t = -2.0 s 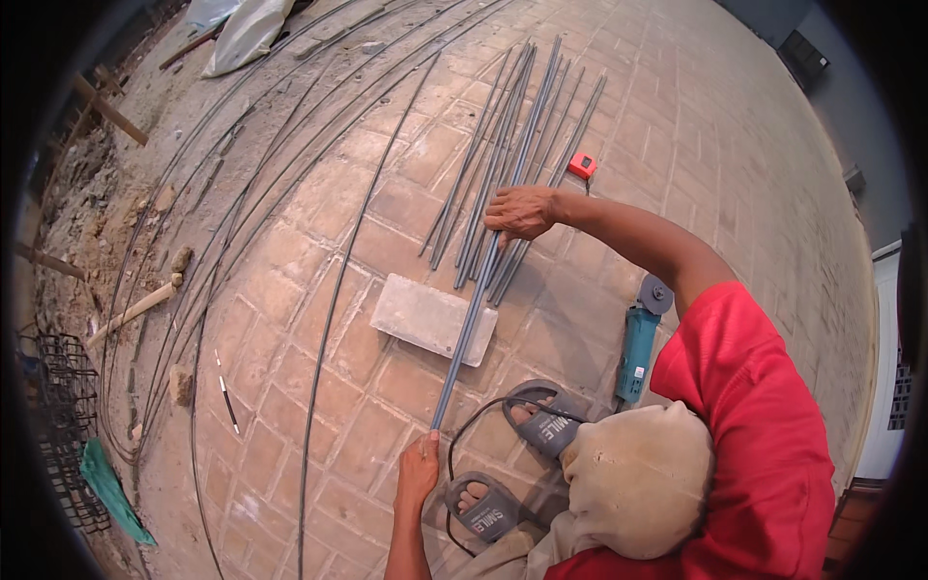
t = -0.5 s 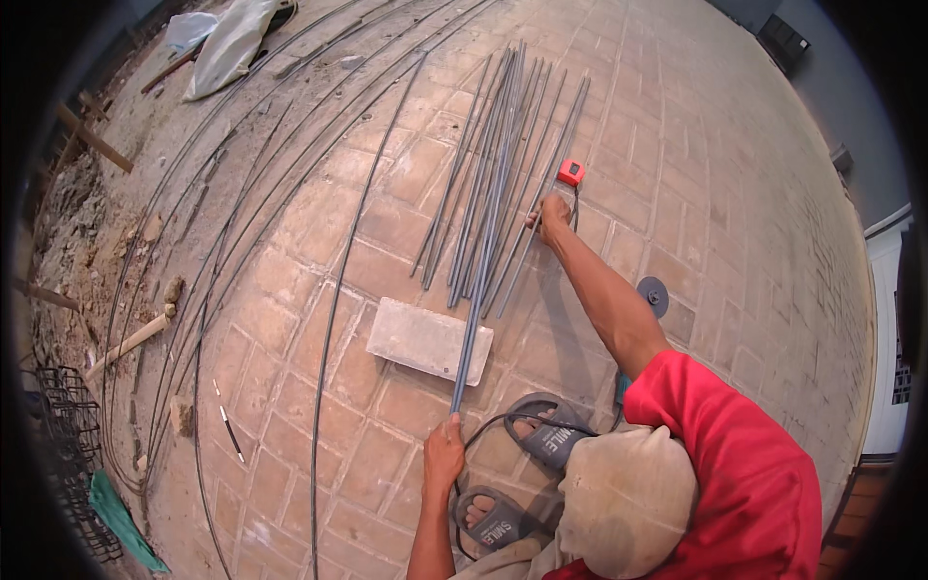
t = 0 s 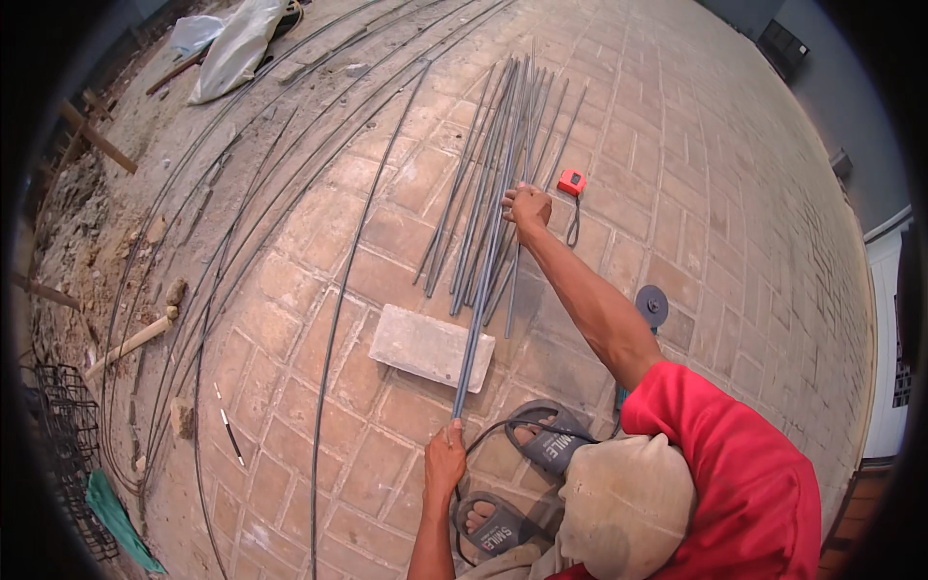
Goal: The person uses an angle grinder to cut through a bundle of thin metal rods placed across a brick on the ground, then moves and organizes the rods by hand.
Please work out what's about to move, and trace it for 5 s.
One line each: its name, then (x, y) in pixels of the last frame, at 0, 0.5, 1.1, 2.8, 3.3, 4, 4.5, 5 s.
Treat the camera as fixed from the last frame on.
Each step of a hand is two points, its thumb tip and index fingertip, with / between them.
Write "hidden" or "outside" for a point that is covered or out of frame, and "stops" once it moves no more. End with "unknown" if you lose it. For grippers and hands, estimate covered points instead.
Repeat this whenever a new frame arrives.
bundle of long thin metal rods: (467, 367) (462, 370) (463, 369) (467, 382) (455, 419) (455, 401) (451, 414) (474, 404)
short cut metal rod: (522, 196) (511, 194) (500, 201) (500, 213) (495, 218) (499, 214) (491, 214) hidden
right hand: (521, 180)/(513, 186) (511, 185)/(507, 197) (501, 197)/(490, 212) (496, 197)/(494, 210) (492, 197)/(490, 211) (494, 185)/(491, 202) (488, 182)/(485, 199) (504, 179)/(500, 198)

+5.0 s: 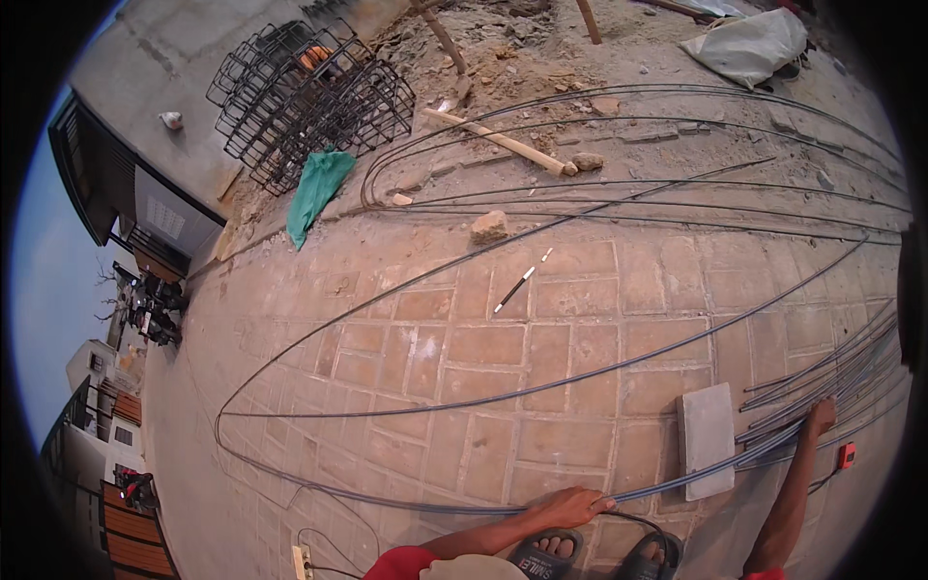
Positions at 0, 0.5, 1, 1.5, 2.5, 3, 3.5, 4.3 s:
bundle of long thin metal rods: (660, 487) (665, 475) (666, 470) (665, 476) (684, 474) (688, 478) (671, 483) (695, 510)
left hand: (614, 500)/(599, 506) (624, 491)/(611, 494) (619, 492)/(602, 496) (617, 492)/(599, 493) (612, 491)/(593, 493) (608, 486)/(587, 490) (603, 488)/(582, 485) (609, 498)/(625, 470)
right hand: (838, 392)/(823, 398) (824, 392)/(830, 391) (820, 392)/(829, 390) (840, 377)/(827, 387) (843, 382)/(830, 397) (836, 492)/(834, 487) outside outside

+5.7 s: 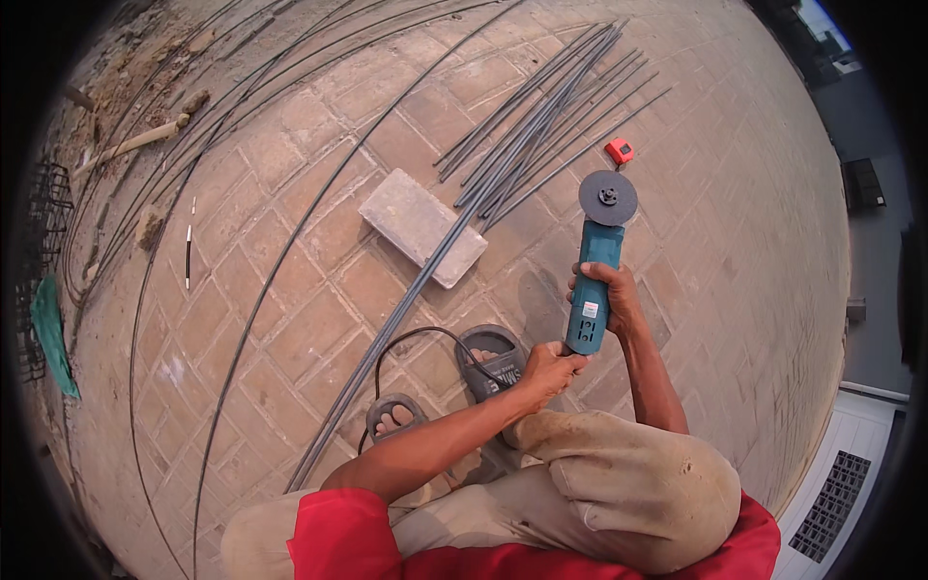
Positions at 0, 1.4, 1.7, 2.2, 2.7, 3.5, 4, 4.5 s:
teal angle grinder: (597, 264) (529, 230) (529, 230) (527, 232) (525, 232) (523, 229) stops
left hand: (589, 357)/(581, 362) (413, 309)/(401, 314) stops
right hand: (583, 268)/(580, 265) (533, 253)/(543, 216) (533, 254)/(545, 219) (533, 254)/(544, 218) (534, 256)/(543, 219) (533, 253)/(544, 217) stops

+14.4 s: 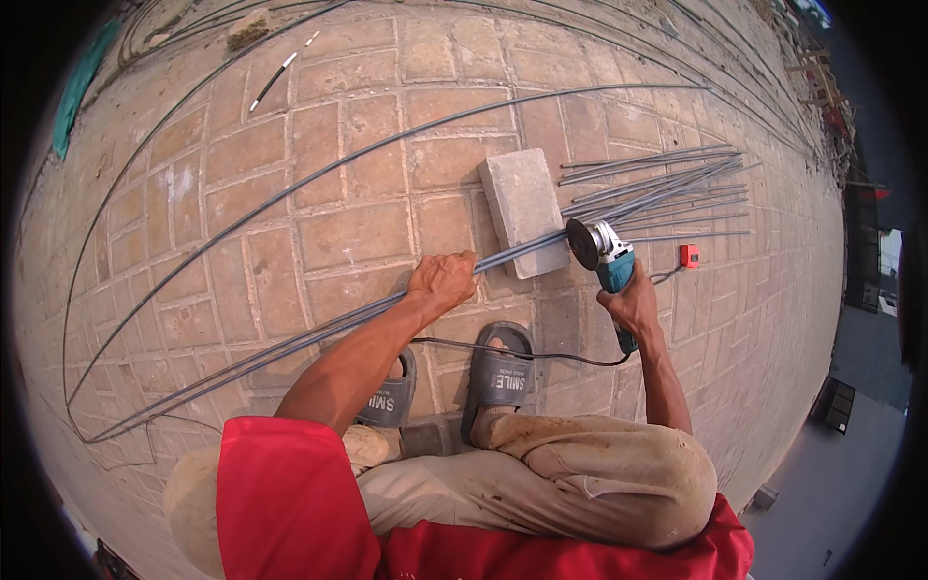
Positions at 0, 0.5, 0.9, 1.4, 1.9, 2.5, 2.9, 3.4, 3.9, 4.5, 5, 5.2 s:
teal angle grinder: (615, 273) (614, 267) (609, 266) (614, 267) (614, 263) (615, 265) (615, 263) (637, 290) (617, 340) (617, 358) (618, 376) (615, 381)
bundle of long thin metal rods: (480, 265) (477, 266) (473, 264) (477, 264) (478, 263) (478, 264) (479, 264) (474, 269) (445, 268) (412, 279) stops
left hand: (475, 275)/(461, 271) (474, 273)/(461, 269) (473, 275)/(459, 271) (475, 275)/(461, 270) (474, 274)/(461, 270) (474, 275)/(460, 271) (474, 275)/(461, 271) (475, 277)/(461, 272) (474, 280)/(458, 265) (581, 394)/(559, 374) (583, 403)/(561, 404) (583, 405)/(563, 404)
right hand: (605, 293)/(625, 266) (604, 289)/(625, 262) (602, 289)/(623, 263) (604, 287)/(624, 261) (603, 285)/(624, 258) (604, 286)/(623, 259) (603, 284)/(622, 256) (627, 299)/(630, 284) (620, 338)/(603, 329) (623, 355)/(604, 344) (625, 370)/(612, 357) (620, 369)/(608, 358)

